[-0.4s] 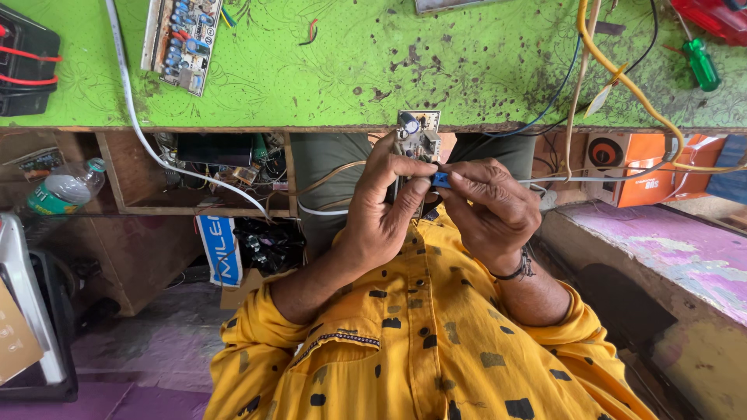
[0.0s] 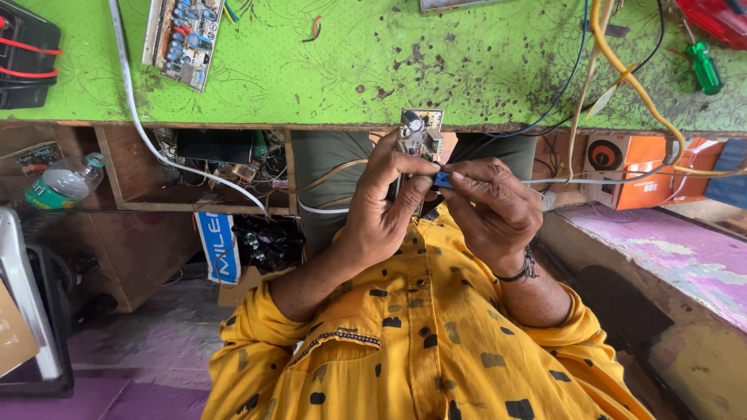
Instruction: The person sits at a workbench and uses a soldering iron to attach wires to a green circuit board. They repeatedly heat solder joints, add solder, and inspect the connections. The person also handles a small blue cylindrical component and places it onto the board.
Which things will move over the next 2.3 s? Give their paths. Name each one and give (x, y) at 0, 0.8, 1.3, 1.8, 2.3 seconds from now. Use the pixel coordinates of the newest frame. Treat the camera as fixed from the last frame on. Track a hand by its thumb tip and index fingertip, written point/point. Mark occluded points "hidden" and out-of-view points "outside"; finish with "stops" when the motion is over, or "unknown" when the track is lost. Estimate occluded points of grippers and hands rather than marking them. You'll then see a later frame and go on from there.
small circuit board with capacitor and metal heat sink: (420, 146) (434, 180) stops
left hand: (432, 179)/(433, 172) (445, 211)/(441, 146) (446, 213)/(442, 150) stops
right hand: (442, 186)/(456, 175) (452, 188)/(464, 179) (452, 191)/(465, 179) (459, 186)/(471, 176) (454, 180)/(457, 177)

